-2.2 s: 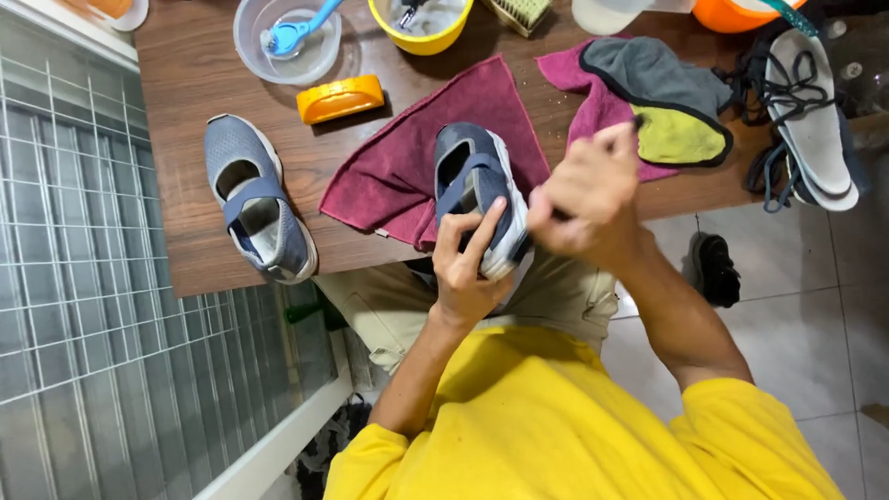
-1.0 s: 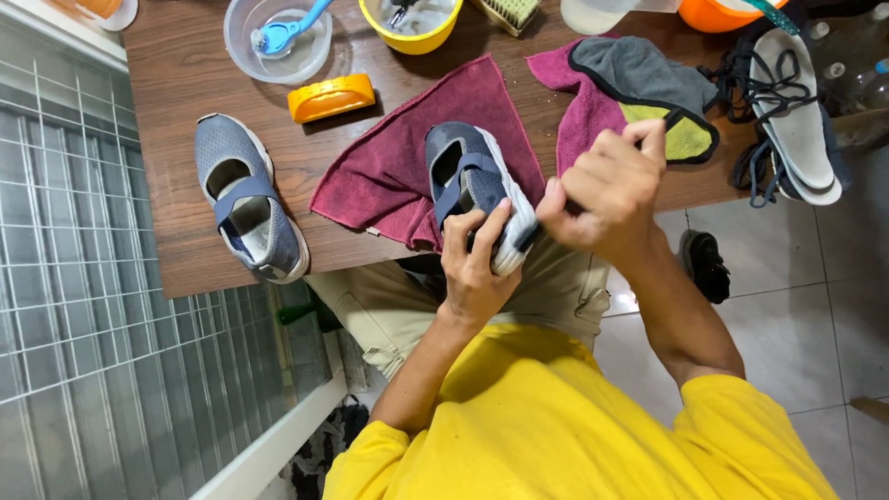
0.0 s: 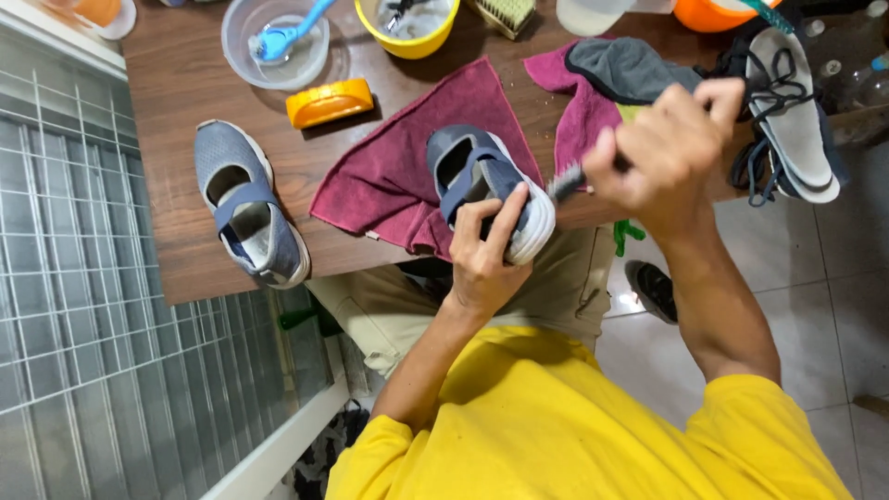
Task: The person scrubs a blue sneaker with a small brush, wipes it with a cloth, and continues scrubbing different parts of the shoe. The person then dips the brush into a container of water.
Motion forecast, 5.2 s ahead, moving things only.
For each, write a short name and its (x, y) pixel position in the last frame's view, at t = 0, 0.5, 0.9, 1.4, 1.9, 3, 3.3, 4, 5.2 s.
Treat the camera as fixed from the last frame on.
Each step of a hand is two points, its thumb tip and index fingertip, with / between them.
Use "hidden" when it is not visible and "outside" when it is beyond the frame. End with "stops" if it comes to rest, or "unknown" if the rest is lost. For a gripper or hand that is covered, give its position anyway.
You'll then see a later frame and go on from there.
blue sneaker with white sole: (485, 186) (484, 179) (485, 180) (477, 185) (443, 194) stops
small black brush: (620, 162) (619, 161) (596, 210) (603, 178) (565, 199) (559, 206) (568, 175) (562, 183) (557, 195)
right hand: (632, 128)/(614, 177) (608, 157)/(617, 196) (601, 172)/(625, 178) (589, 132)/(612, 164) (540, 181)/(561, 200) (537, 190)/(559, 206) (544, 170)/(565, 189) (539, 165)/(567, 187) (536, 180)/(558, 197)

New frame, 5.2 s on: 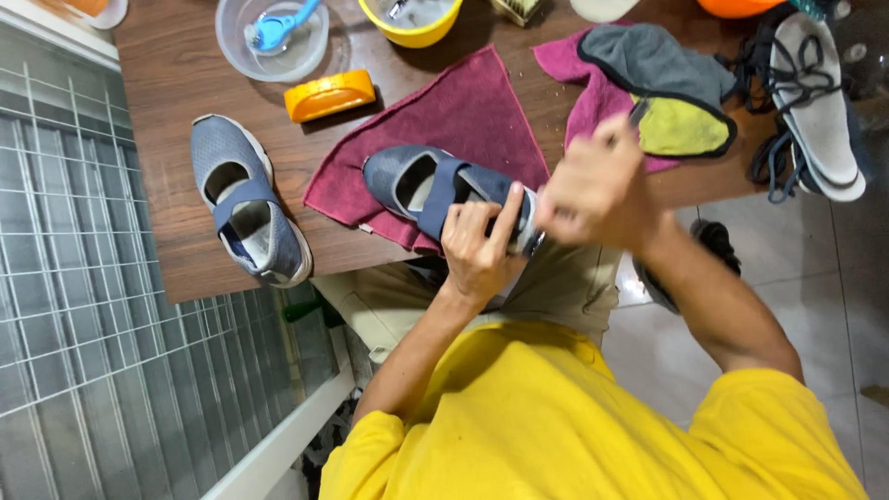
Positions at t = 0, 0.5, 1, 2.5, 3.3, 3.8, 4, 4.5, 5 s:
small black brush: (569, 199) (580, 167) (585, 175) (587, 168) (585, 164) (589, 173) (591, 158) (572, 178) (552, 204)
left hand: (507, 221)/(522, 184) (510, 214)/(520, 178) (513, 213)/(519, 174) (515, 195)/(505, 159) (506, 194)/(504, 158) (515, 202)/(502, 166) (516, 204)/(501, 173) (504, 218)/(513, 184) (498, 253)/(503, 223)
right hand: (548, 182)/(571, 200) (557, 164)/(574, 188) (574, 152)/(595, 177) (574, 149)/(594, 176) (581, 190)/(597, 196) (574, 155)/(591, 180) (587, 140)/(606, 173) (548, 188)/(569, 212) (519, 202)/(545, 222)

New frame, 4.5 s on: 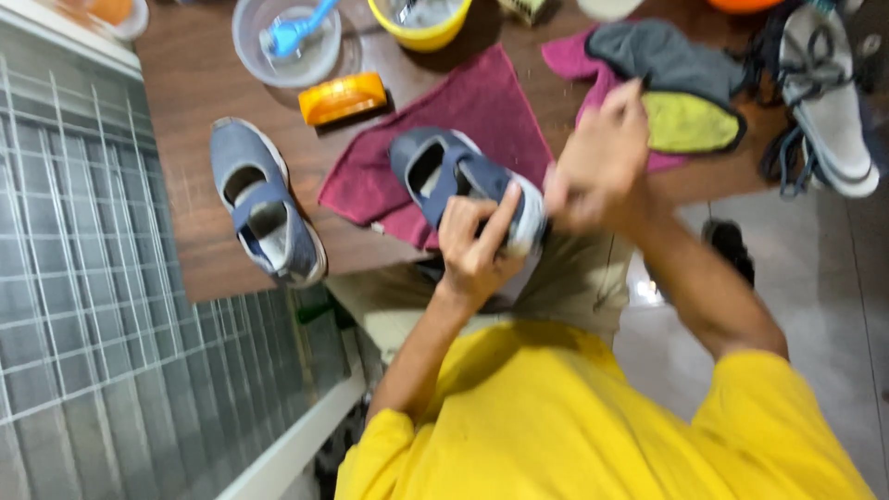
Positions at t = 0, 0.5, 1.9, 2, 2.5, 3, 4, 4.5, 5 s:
blue sneaker with white sole: (463, 182) (469, 193) (407, 217) (386, 214) (399, 178) (411, 188) (450, 193) (451, 241) (456, 240)
small black brush: (581, 181) (561, 206) outside outside stops
maroon cloth: (451, 118) (451, 118) (451, 118) (451, 118) (478, 166) (440, 225) (491, 217) (525, 164) (546, 118)
left hand: (514, 221)/(522, 187) (509, 255)/(513, 225) (430, 264)/(402, 254) (416, 256)/(388, 247) (423, 222)/(402, 194) (447, 215)/(430, 204) (454, 251)/(434, 258) (444, 309)/(421, 323) (438, 315)/(387, 313)
right hand: (557, 190)/(578, 214) (529, 204)/(555, 224) unknown

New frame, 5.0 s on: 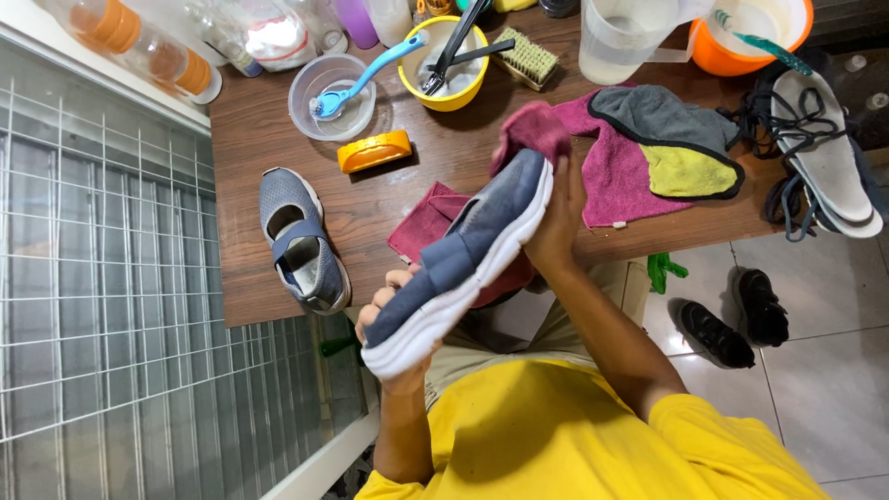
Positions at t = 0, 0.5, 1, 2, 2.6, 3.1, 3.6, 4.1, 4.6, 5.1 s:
blue sneaker with white sole: (463, 264) (439, 236) (366, 217) (396, 278) (436, 245) (450, 226) (468, 205) (443, 238) (431, 255) (431, 272)
small black brush: (472, 54) (472, 54) (472, 54) (472, 54) (464, 46) (487, 58) (505, 62) (515, 73) (547, 168) (526, 213)
maroon cloth: (521, 153) (475, 221) (413, 266) (493, 193) (469, 176) stops
left hand: (445, 332)/(398, 329) (463, 280)/(432, 293) (409, 254)/(389, 243) (434, 304)/(387, 262) (476, 272)/(434, 224) (442, 211)/(442, 196) (501, 233)/(455, 222) (498, 239)/(468, 166) (481, 261)/(466, 196) (480, 280)/(481, 212)
right hand: (557, 176)/(548, 145) (491, 263)/(472, 228) (435, 331)/(404, 321) (466, 233)/(464, 194) (474, 48)/(480, 44) (501, 53)/(515, 64) (515, 69)/(510, 61) (529, 80)/(522, 70) (537, 153)/(558, 174) (504, 211)/(527, 208)

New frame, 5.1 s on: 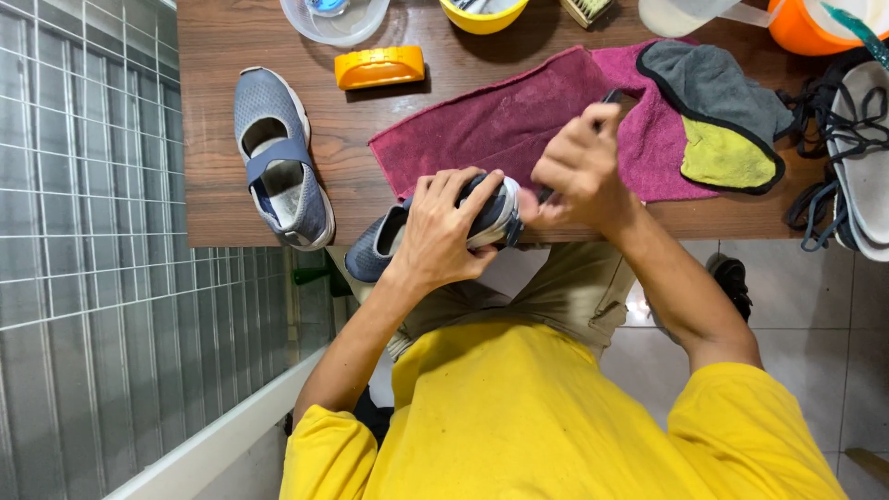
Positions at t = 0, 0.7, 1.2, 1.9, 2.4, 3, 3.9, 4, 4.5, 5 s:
blue sneaker with white sole: (431, 229) (434, 225) (435, 224) (429, 216) (432, 208) (432, 211) (442, 228) stops
small black brush: (553, 183) (558, 173) outside outside outside (612, 3) (579, 193) (597, 166) (595, 170) (592, 179)
left hand: (482, 245)/(501, 171) (489, 240)/(503, 171) (495, 241)/(498, 164) (490, 232)/(491, 153) (491, 212)/(487, 138) (485, 219)/(491, 146) (496, 226)/(519, 176) (504, 222)/(519, 178) (504, 226)/(526, 185) (499, 231)/(529, 199)
right hand: (526, 175)/(552, 175) (543, 166)/(560, 167) outside outside outside (604, 7)/(587, 2) (553, 173)/(571, 182) (562, 160)/(584, 169) (564, 160)/(583, 169) (560, 167)/(582, 172)

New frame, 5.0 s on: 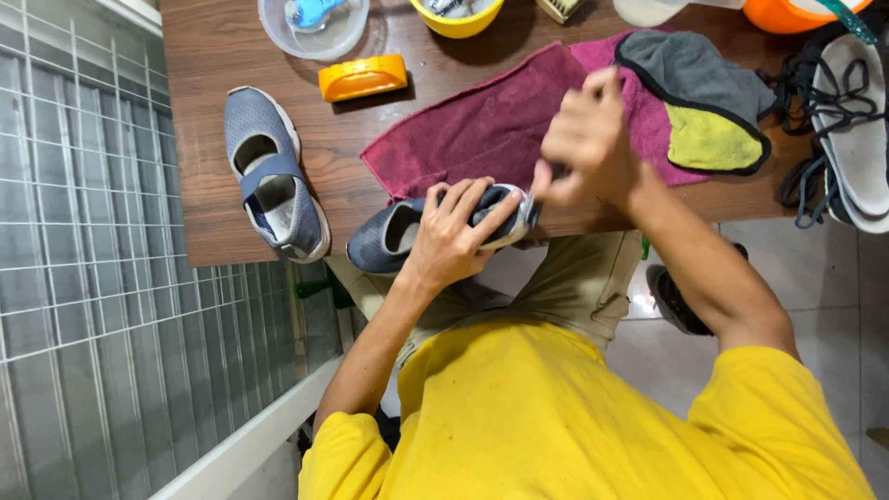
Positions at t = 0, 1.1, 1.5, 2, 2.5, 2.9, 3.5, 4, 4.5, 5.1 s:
small black brush: (560, 167) (557, 161) (555, 168) (557, 162) (561, 158) (561, 165) (559, 173) (547, 181) (547, 176) (567, 143)
left hand: (490, 230)/(515, 195) (486, 225)/(516, 192) (489, 221)/(519, 190) (517, 220)/(518, 186) (493, 219)/(518, 187) (499, 216)/(519, 182) (496, 216)/(516, 177) (507, 215)/(514, 176) (499, 211)/(509, 171) (490, 210)/(499, 156)
right hand: (542, 161)/(565, 164) (541, 162)/(558, 166) (538, 168)/(557, 170) (543, 164)/(556, 170) (546, 156)/(562, 160) (549, 159)/(562, 166) (553, 153)/(570, 161) (550, 154)/(565, 167) (547, 158)/(562, 169) (554, 142)/(572, 148)

